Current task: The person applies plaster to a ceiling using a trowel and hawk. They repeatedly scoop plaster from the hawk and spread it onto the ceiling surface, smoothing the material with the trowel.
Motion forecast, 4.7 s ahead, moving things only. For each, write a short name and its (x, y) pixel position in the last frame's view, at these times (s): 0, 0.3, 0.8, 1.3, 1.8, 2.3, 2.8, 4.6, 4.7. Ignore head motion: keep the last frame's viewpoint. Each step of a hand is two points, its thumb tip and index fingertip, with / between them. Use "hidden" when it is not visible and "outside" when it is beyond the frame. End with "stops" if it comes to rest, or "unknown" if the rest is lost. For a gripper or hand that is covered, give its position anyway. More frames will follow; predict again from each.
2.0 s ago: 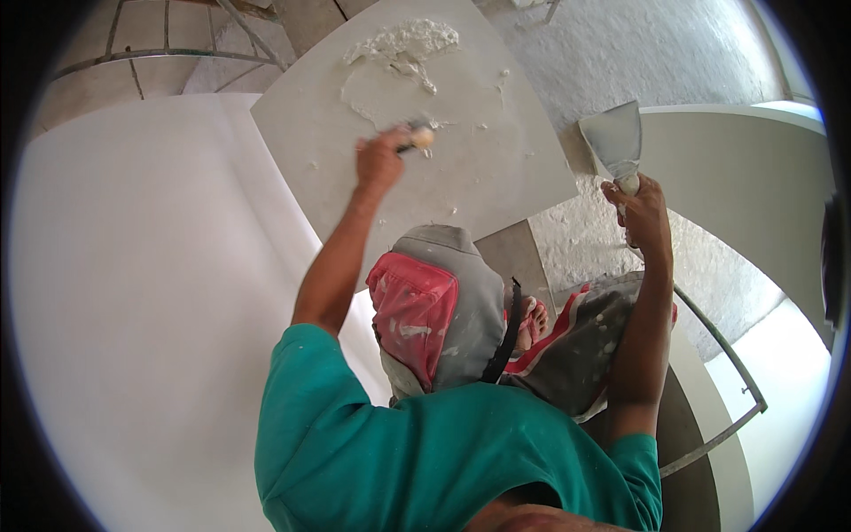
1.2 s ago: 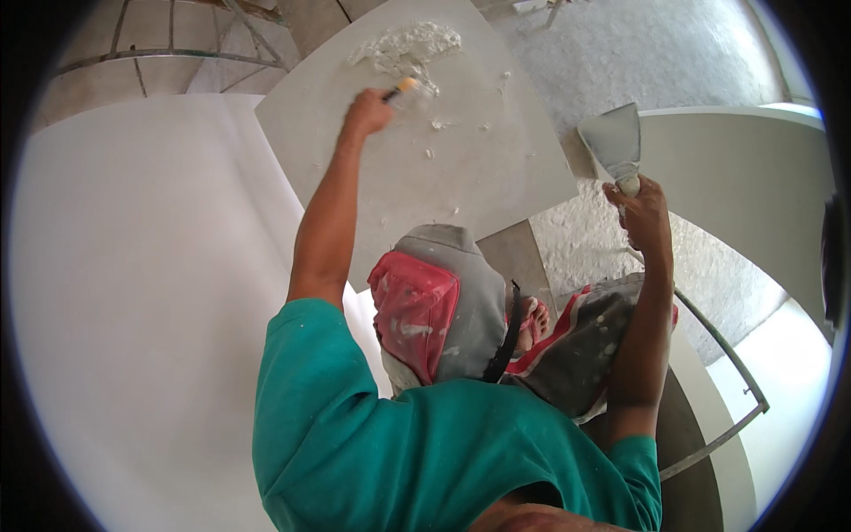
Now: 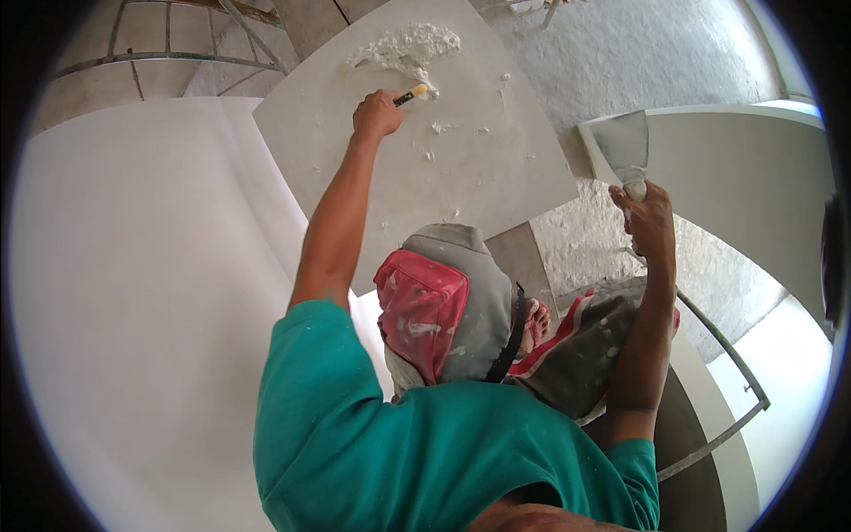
wide plastering trowel with yellow grip: (406, 96) (384, 113) (403, 149) (394, 92) (360, 114) (404, 135) (356, 102) (395, 109) (397, 109)
metal putty knife with pale handle: (625, 154) (627, 156) (624, 148) (627, 153) (499, 141) (454, 105) (462, 103) (488, 121) (485, 118)
left hand: (382, 105)/(385, 98) (383, 127)/(382, 105) (391, 157)/(396, 140) (382, 109)/(384, 102) (360, 136)/(351, 114) (400, 152)/(405, 119) (372, 135)/(354, 115) (407, 126)/(396, 109) (408, 131)/(399, 116)
right hand: (613, 185)/(620, 195) (615, 186)/(624, 196) (615, 185)/(623, 196) (614, 191)/(626, 198) (518, 176)/(528, 164) (479, 140)/(483, 127) (486, 144)/(492, 136) (513, 158)/(520, 152) (504, 157)/(511, 150)

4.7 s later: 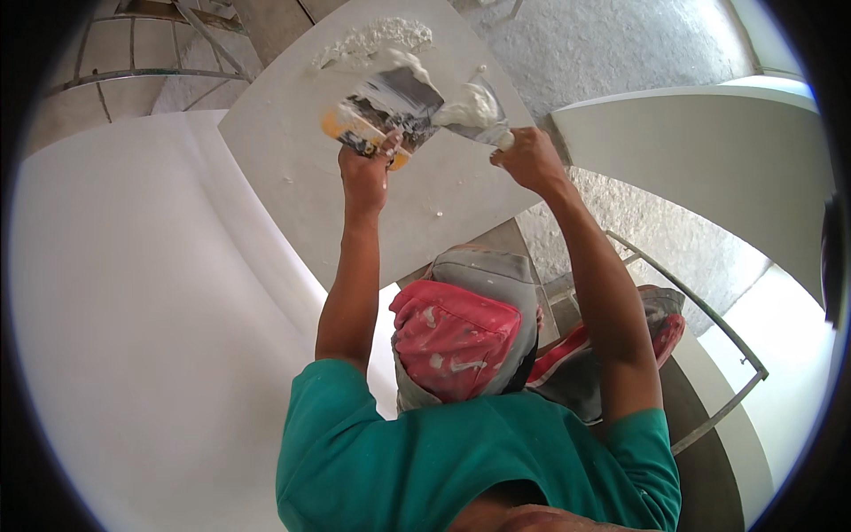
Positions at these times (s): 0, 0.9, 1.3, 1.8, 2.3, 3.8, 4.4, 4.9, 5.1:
wide plastering trowel with yellow grip: (383, 113) (377, 112) (398, 123) (375, 103) (470, 85) outside outside outside outside
metal putty knife with pale handle: (476, 117) (462, 110) (483, 111) (595, 152) (671, 309) outside outside (502, 510) (505, 506)
left hand: (396, 136)/(386, 120) (390, 141)/(385, 129) (385, 145)/(399, 122) (376, 118)/(370, 102) (467, 85)/(456, 81) outside outside outside outside
right hand: (498, 158)/(504, 149) (478, 148)/(481, 137) (494, 152)/(495, 138) (598, 205)/(602, 182) (641, 350)/(648, 339) outside outside (478, 513)/(480, 517) (498, 502)/(493, 503)

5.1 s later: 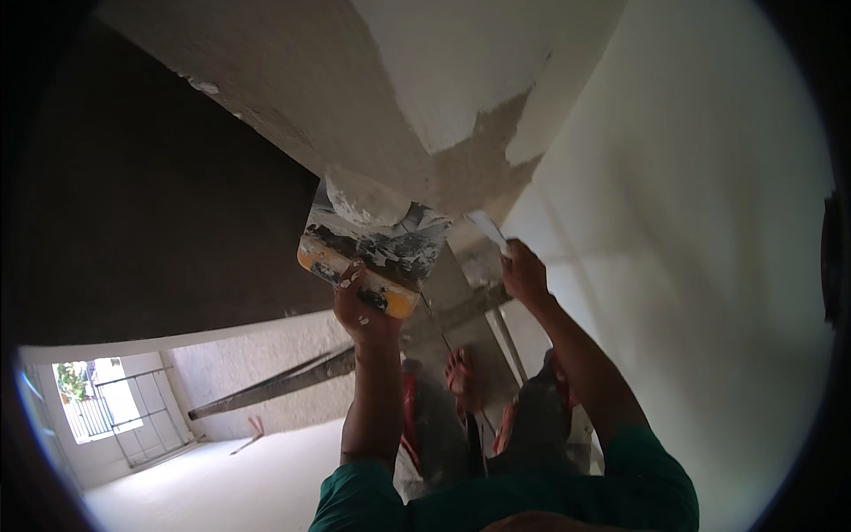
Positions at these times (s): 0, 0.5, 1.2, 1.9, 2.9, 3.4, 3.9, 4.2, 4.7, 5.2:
wide plastering trowel with yellow grip: (372, 242) (165, 63) hidden hidden hidden hidden (331, 68) (373, 162) (331, 30) (359, 116)
metal putty knife with pale handle: (491, 231) (460, 207) (465, 207) (460, 209) (467, 206) (462, 207) stops
left hand: (355, 275)/(357, 240) (204, 60)/(160, 56) unknown
right hand: (503, 255)/(508, 245) (473, 233)/(479, 226) (479, 235)/(485, 227) (473, 238)/(478, 229) (480, 234)/(485, 224) (475, 236)/(481, 228) stops

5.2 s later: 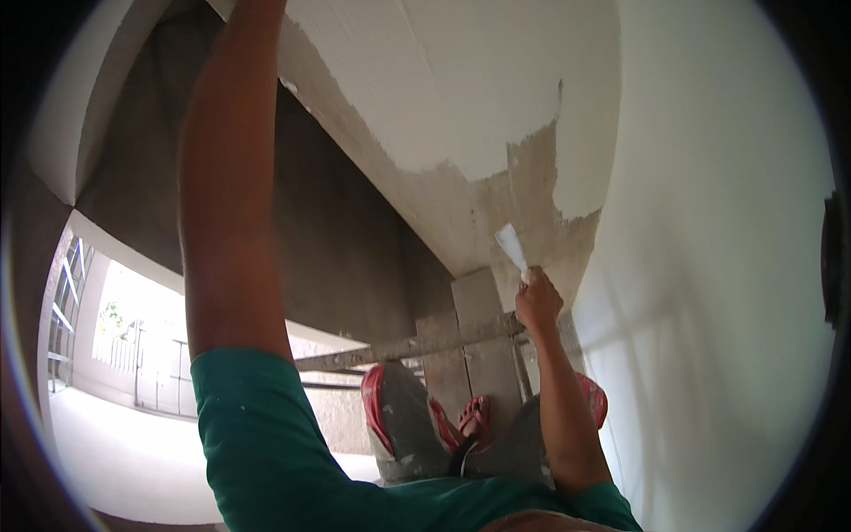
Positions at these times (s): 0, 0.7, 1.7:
wide plastering trowel with yellow grip: (417, 137) (444, 211) hidden
left hand: outside (441, 232)/(457, 204) unknown

